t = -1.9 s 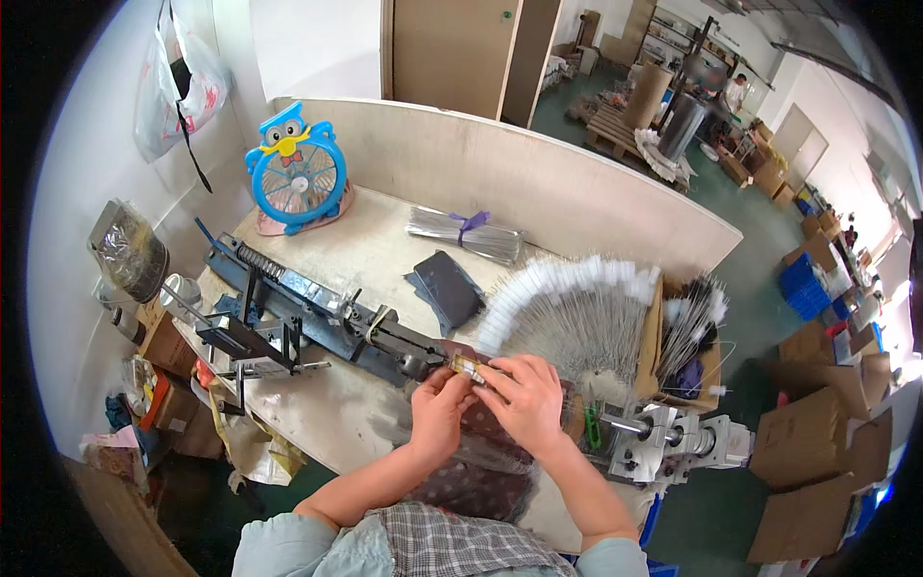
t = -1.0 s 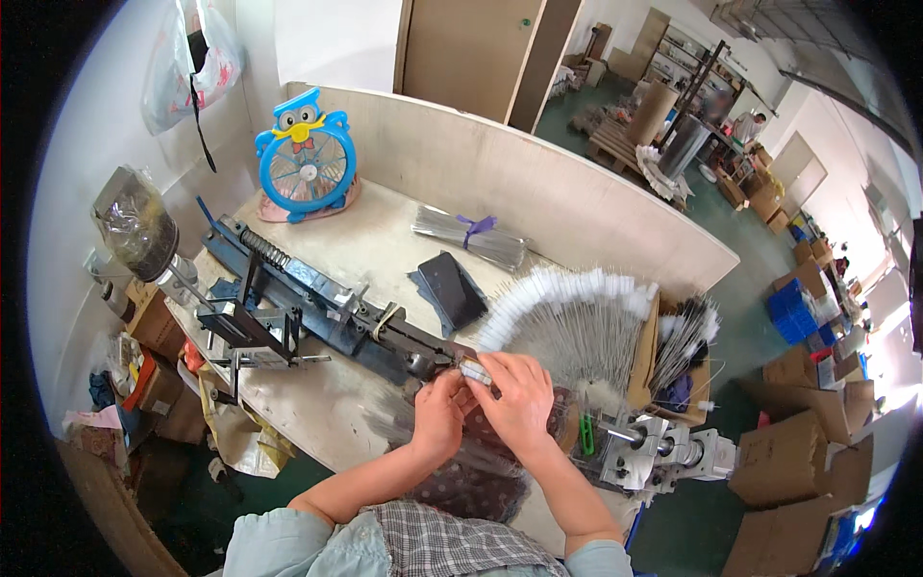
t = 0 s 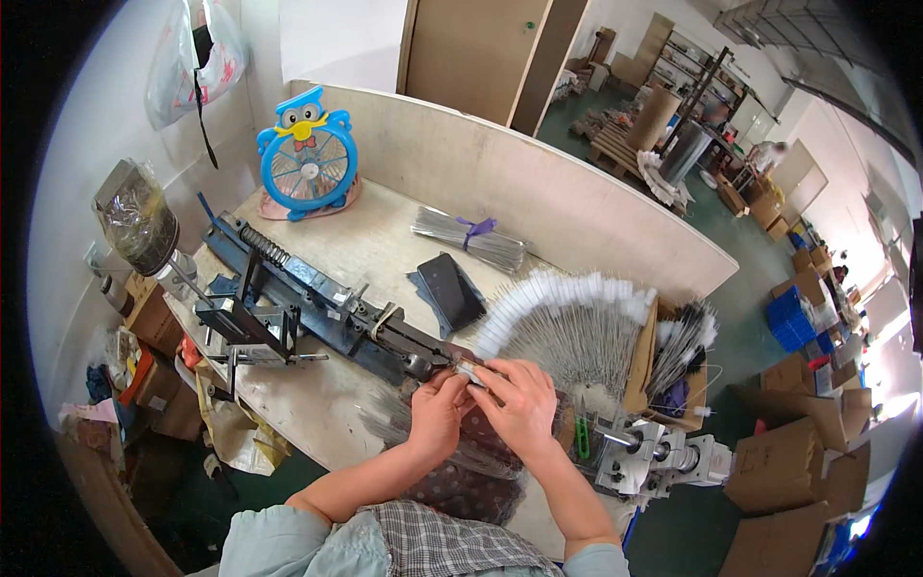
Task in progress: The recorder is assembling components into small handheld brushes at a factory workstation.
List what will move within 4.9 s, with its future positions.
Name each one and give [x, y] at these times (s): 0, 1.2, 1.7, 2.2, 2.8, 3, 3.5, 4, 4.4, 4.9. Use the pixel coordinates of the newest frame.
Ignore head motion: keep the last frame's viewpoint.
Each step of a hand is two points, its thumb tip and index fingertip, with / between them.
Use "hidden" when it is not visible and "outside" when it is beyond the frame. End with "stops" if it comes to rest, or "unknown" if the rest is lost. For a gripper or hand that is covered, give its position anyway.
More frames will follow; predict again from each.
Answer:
yellow bristle clip: [473, 374] [460, 391] stops
white-wrapped clamp lever: hidden [442, 407] [442, 407] [407, 385] [390, 371] [390, 371] [390, 371] [390, 371] [395, 375] [439, 409]
wire brush with white bristles: [516, 395] [547, 404] [547, 404] [547, 404] [578, 355] [567, 356] hidden hidden hidden hidden
wire brush with white bristles: hidden hidden hidden [467, 454] [531, 408] [550, 407] [561, 347] [513, 395] [504, 393] [512, 402]
left hand: [462, 378]/[467, 376] [220, 372]/[234, 378] [286, 393]/[299, 393] [407, 365]/[438, 393] [574, 433]/[581, 418] [572, 435]/[583, 422] [563, 395]/[567, 389] [437, 432]/[440, 422] [398, 367]/[419, 388] [441, 400]/[436, 398]
right hand: [478, 390]/[482, 372] [518, 473]/[514, 464] [532, 466]/[532, 461] [529, 469]/[528, 455] [620, 402]/[620, 390] [615, 401]/[616, 390] [593, 404]/[594, 399] [491, 397]/[492, 392] [452, 370]/[456, 368] [475, 424]/[467, 413]

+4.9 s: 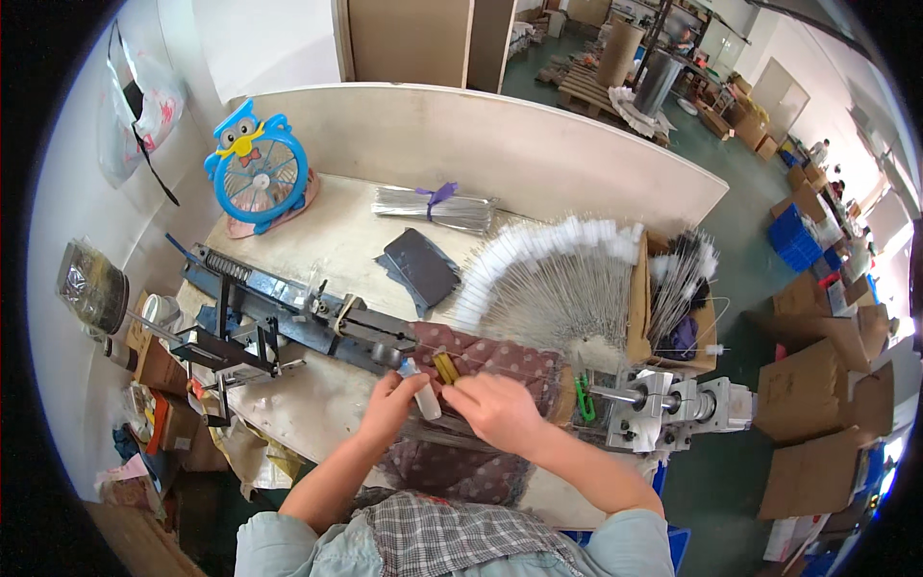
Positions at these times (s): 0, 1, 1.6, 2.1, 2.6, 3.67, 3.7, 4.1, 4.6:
yellow bristle clip: [446, 368] [446, 368] [446, 368] [446, 368] [448, 372] [502, 379] [498, 370] [452, 348] [448, 357]
left hand: [427, 381]/[425, 380] [303, 386]/[300, 382] [313, 395]/[311, 388] [309, 395]/[307, 388] [290, 373]/[301, 377] [460, 363]/[469, 366] [451, 361]/[460, 364] [440, 357]/[452, 366] [412, 348]/[441, 348]
right hand: [465, 402]/[453, 392] [510, 325]/[512, 326] [506, 333]/[511, 334] [504, 331]/[505, 328] [457, 381]/[465, 367] [519, 382]/[517, 367] [514, 375]/[513, 361] [462, 351]/[466, 342] [442, 361]/[449, 339]

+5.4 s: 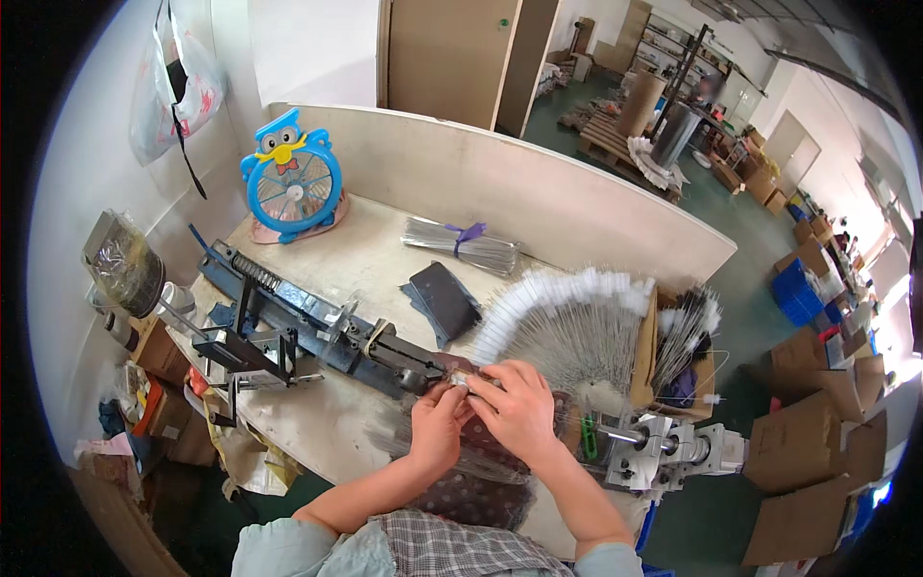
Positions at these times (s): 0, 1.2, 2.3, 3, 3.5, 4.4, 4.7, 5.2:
white-wrapped clamp lever: [436, 416] [436, 416] [436, 416] [449, 422] [386, 386] [386, 386] [386, 386] [447, 419]
wire brush with white bristles: [515, 400] [521, 402] [537, 409] [537, 409] [537, 409] hidden hidden hidden
wire brush with white bristles: hidden hidden hidden hidden [481, 454] [538, 412] [515, 399] [515, 399]
tuft of white bristles: [460, 379] [471, 382] [485, 386] [485, 386] [485, 386] hidden hidden hidden
left hand: [463, 386]/[465, 390] [460, 385]/[468, 385] [239, 396]/[253, 401] [436, 417]/[441, 407] [418, 427]/[443, 449] [529, 426]/[538, 408] [394, 427]/[398, 420] [444, 407]/[427, 424]
right hand: [478, 400]/[478, 381] [484, 400]/[493, 375] [530, 475]/[533, 467] [548, 475]/[544, 468] [592, 465]/[591, 452] [566, 422]/[569, 414] [459, 382]/[463, 379] [456, 379]/[461, 375]

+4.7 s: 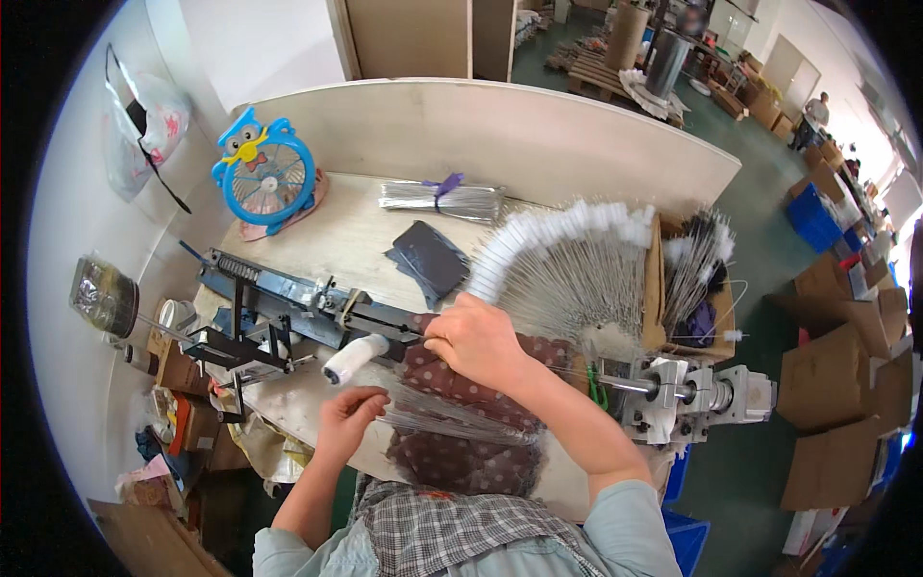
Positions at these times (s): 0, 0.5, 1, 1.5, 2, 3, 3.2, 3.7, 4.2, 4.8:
yellow bristle clip: [447, 360] [447, 360] [448, 361] [459, 375] [466, 369] [457, 325] [450, 338] [447, 344] stops
white-wrapped clamp lever: [355, 359] [425, 386] [413, 376] [414, 381] [414, 381] hidden hidden hidden hidden hidden
tuft of white bristles: hidden hidden hidden hidden [331, 378] [426, 341] [414, 345] [406, 342] [419, 343] [406, 352]
left hand: [380, 401]/[384, 394] [429, 373]/[417, 393] [438, 386]/[429, 384] [291, 371]/[305, 376] [353, 385]/[361, 385] [437, 348]/[448, 350] [438, 351]/[451, 354] [413, 342]/[441, 340] [434, 350]/[439, 346] [427, 350]/[441, 345]
right hand: [432, 345]/[436, 342] [431, 343]/[437, 338] [459, 387]/[457, 375] [458, 382]/[466, 371] [480, 372]/[476, 355] [469, 336]/[471, 323] [455, 342]/[459, 332] [443, 352]/[447, 329] [459, 361]/[455, 343] [453, 358]/[449, 337]

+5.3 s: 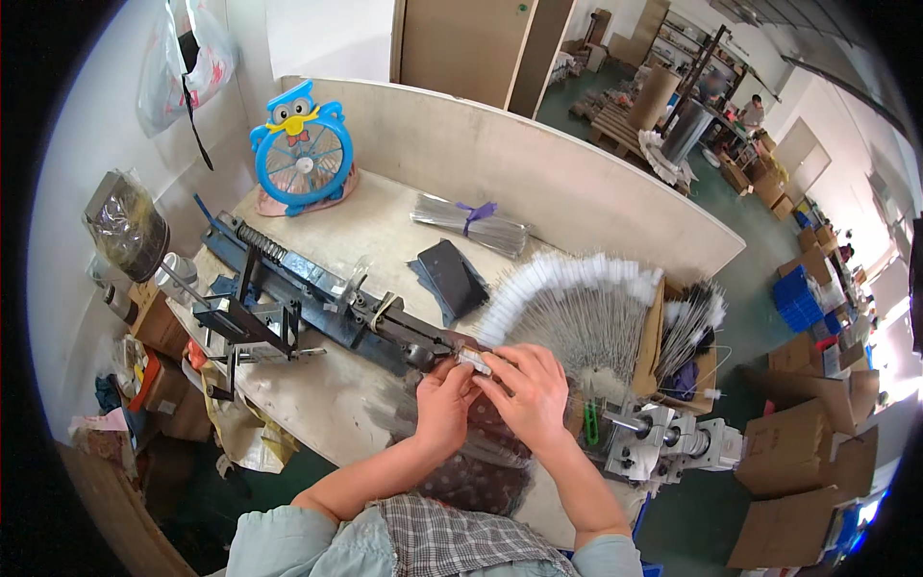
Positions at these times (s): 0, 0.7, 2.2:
yellow bristle clip: [476, 362] [475, 381] [475, 381]
wire brush with white bristles: [524, 384] [554, 385] [554, 385]
tuft of white bristles: [475, 361] [515, 363] [515, 363]
left hand: [463, 365]/[470, 363] [426, 383]/[441, 377] [401, 354]/[438, 380]
right hand: [487, 380]/[492, 360] [518, 422]/[522, 406] [554, 474]/[553, 461]

